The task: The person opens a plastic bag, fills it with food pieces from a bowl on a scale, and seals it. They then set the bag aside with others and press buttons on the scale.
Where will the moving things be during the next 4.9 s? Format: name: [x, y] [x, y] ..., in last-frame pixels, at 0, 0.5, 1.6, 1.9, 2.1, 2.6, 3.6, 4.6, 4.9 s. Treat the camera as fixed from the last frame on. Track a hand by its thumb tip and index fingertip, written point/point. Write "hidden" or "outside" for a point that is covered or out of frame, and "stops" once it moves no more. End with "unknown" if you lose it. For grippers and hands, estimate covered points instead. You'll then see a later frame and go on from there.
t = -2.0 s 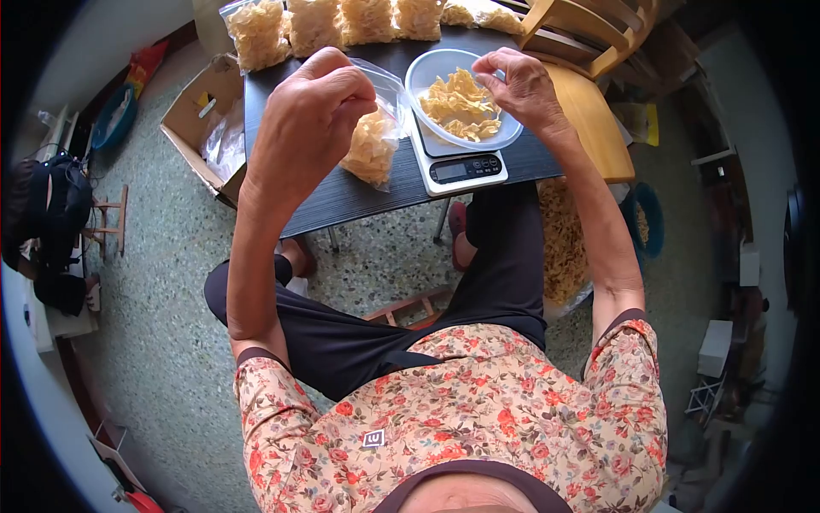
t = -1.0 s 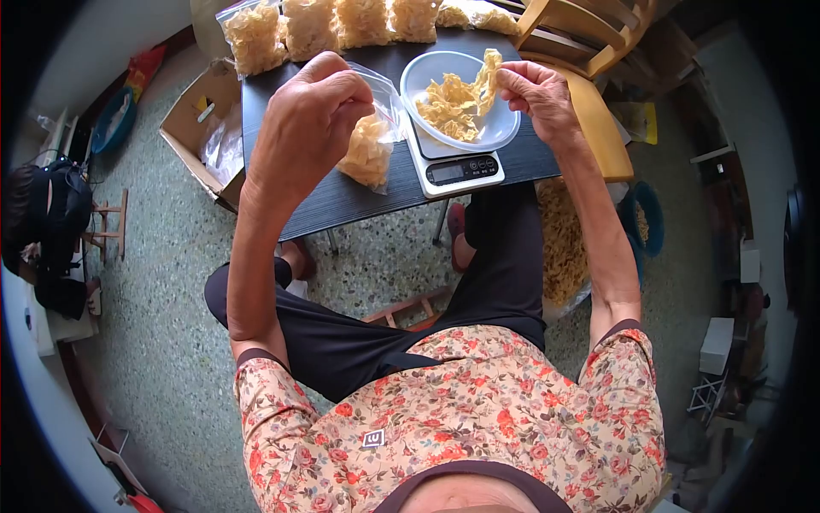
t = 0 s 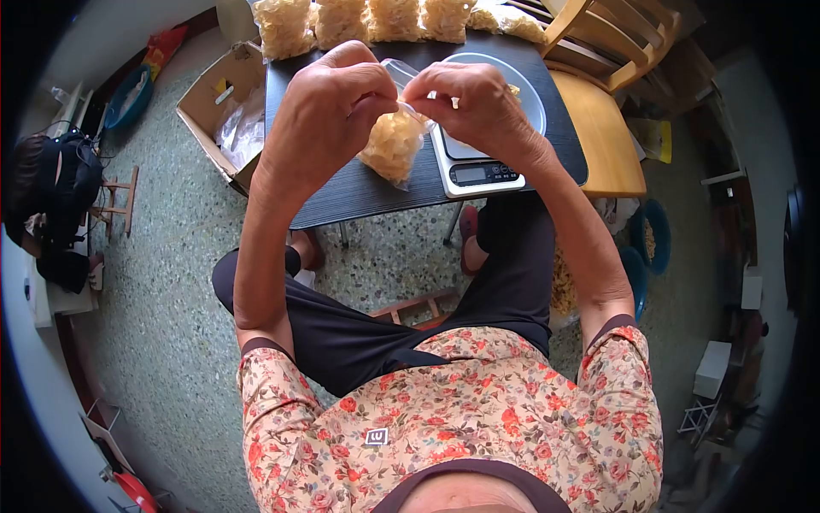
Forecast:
yellow food clump: hidden hidden [492, 85] [514, 71] [507, 59] hidden hidden hidden hidden
left hand: [386, 101]/[386, 95] [392, 98]/[389, 91] [403, 101]/[399, 96] [407, 100]/[402, 96] [410, 101]/[403, 96] [391, 99]/[386, 93] [373, 98]/[370, 92] [375, 100]/[371, 92] [382, 99]/[378, 92]
right hand: [412, 100]/[409, 95] [410, 111]/[399, 109] [492, 81]/[490, 69] [528, 61]/[525, 58] [525, 50]/[520, 47] [443, 81]/[429, 66] [447, 85]/[439, 71] [415, 100]/[399, 89] [499, 99]/[494, 91]

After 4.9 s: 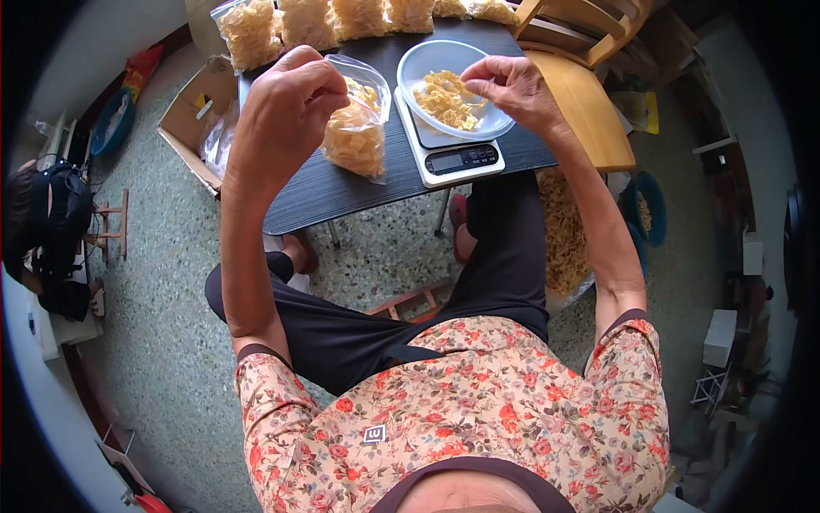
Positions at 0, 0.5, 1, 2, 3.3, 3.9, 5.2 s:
yellow food clump: hidden [439, 89] [477, 45] hidden hidden hidden hidden
right hand: [466, 83]/[461, 76] [439, 94]/[445, 86] [496, 46]/[476, 44] [453, 76]/[447, 68] [438, 56]/[434, 57] [360, 112]/[355, 102] [441, 84]/[439, 79]

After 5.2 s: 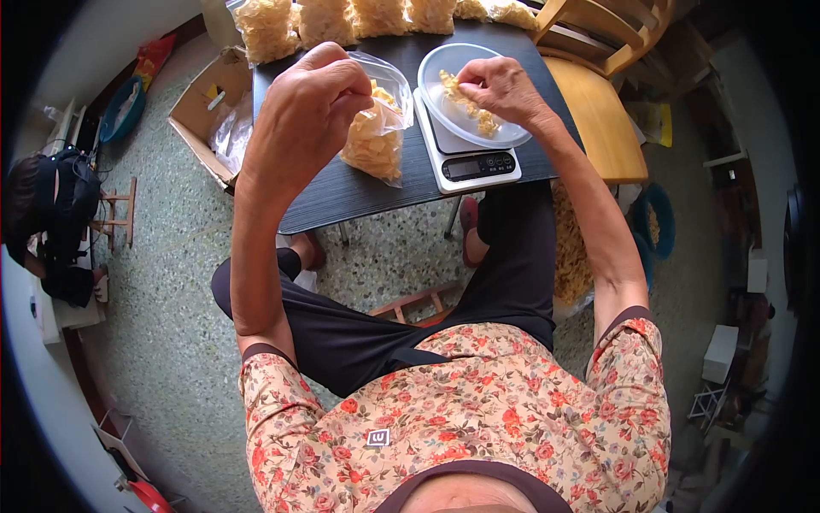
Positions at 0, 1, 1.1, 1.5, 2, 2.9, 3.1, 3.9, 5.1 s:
small yellow food clump: hidden hidden hidden hidden [480, 114] [503, 68] [506, 53] hidden hidden
right hand: [461, 89]/[460, 84] [395, 110]/[384, 106] [403, 117]/[387, 117] [471, 85]/[453, 73] [494, 128]/[479, 111] [506, 70]/[500, 63] [516, 52]/[505, 42] [383, 102]/[381, 104] [477, 98]/[477, 83]

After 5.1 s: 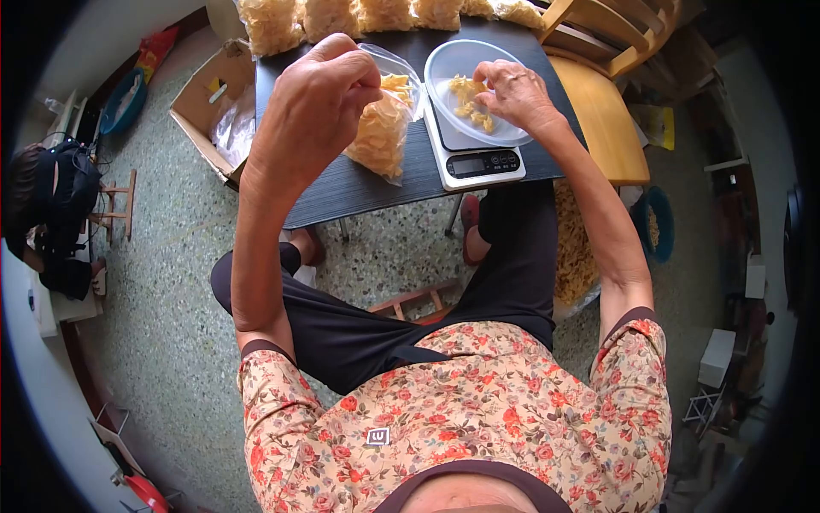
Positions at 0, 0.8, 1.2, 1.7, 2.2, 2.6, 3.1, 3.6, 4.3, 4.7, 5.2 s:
small yellow food piece: [477, 88] [504, 69] [395, 78] hidden hidden hidden hidden hidden hidden hidden hidden
small yellow food clump: hidden [458, 89] [458, 89] [458, 89] [458, 89] [458, 89] [462, 91] [490, 63] hidden hidden hidden
left hand: [372, 89]/[366, 83] [372, 87]/[366, 82] [387, 100]/[382, 93] [378, 96]/[376, 92] [379, 93]/[373, 88] [386, 93]/[379, 89] [385, 89]/[378, 87] [381, 87]/[375, 83] [373, 92]/[365, 86] [371, 99]/[361, 91] [366, 90]/[359, 84]
right hand: [483, 95]/[483, 81] [502, 64]/[502, 68] [404, 87]/[405, 81] [424, 107]/[391, 104] [480, 75]/[474, 69] [458, 92]/[464, 76] [460, 91]/[464, 84] [486, 63]/[485, 67] [393, 71]/[390, 57] [376, 168]/[372, 99] [470, 82]/[463, 56]

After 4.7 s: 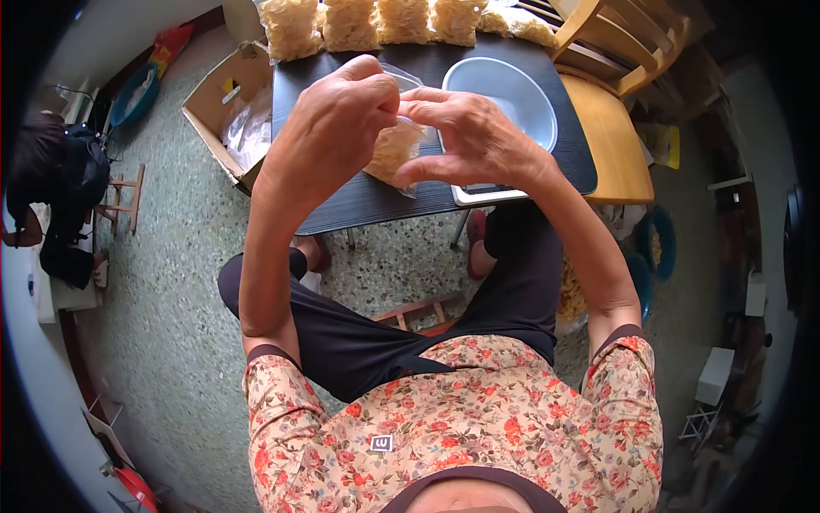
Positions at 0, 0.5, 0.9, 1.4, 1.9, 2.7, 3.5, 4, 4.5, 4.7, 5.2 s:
pinch of yellow food crumbs: hidden hidden hidden hidden hidden [470, 135] [470, 126] [469, 122] [475, 78] [418, 69] hidden
right hand: [395, 181]/[393, 112] [487, 101]/[480, 75] [508, 143]/[501, 120] [500, 132]/[486, 110] [489, 120]/[490, 113] [428, 79]/[421, 70] [474, 136]/[471, 127] [478, 121]/[480, 118] [472, 77]/[470, 72] [425, 69]/[419, 61] [414, 131]/[417, 116]

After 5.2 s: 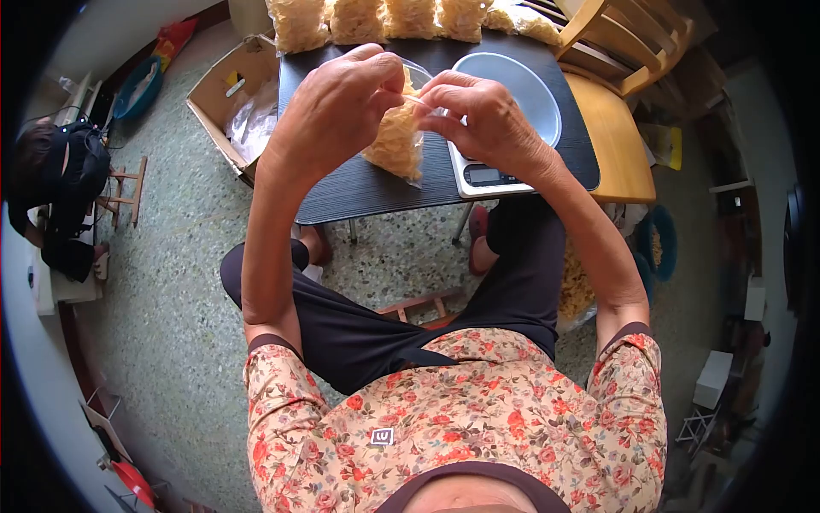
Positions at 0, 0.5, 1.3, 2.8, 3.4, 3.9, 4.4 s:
clear zip plastic bag: [398, 128] [400, 125] [400, 132] [498, 264] [540, 279] [548, 261] [544, 244]
left hand: [397, 97]/[392, 86] [384, 110]/[376, 96] [394, 120]/[376, 98] [478, 287]/[478, 277] [520, 284]/[523, 277] [542, 246]/[530, 249] [557, 206]/[545, 204]
right hand: [421, 122]/[425, 107] [437, 102]/[446, 96] [421, 125]/[432, 102] [517, 282]/[523, 275] [550, 286]/[559, 275] [571, 300]/[525, 212] [546, 297]/[519, 229]

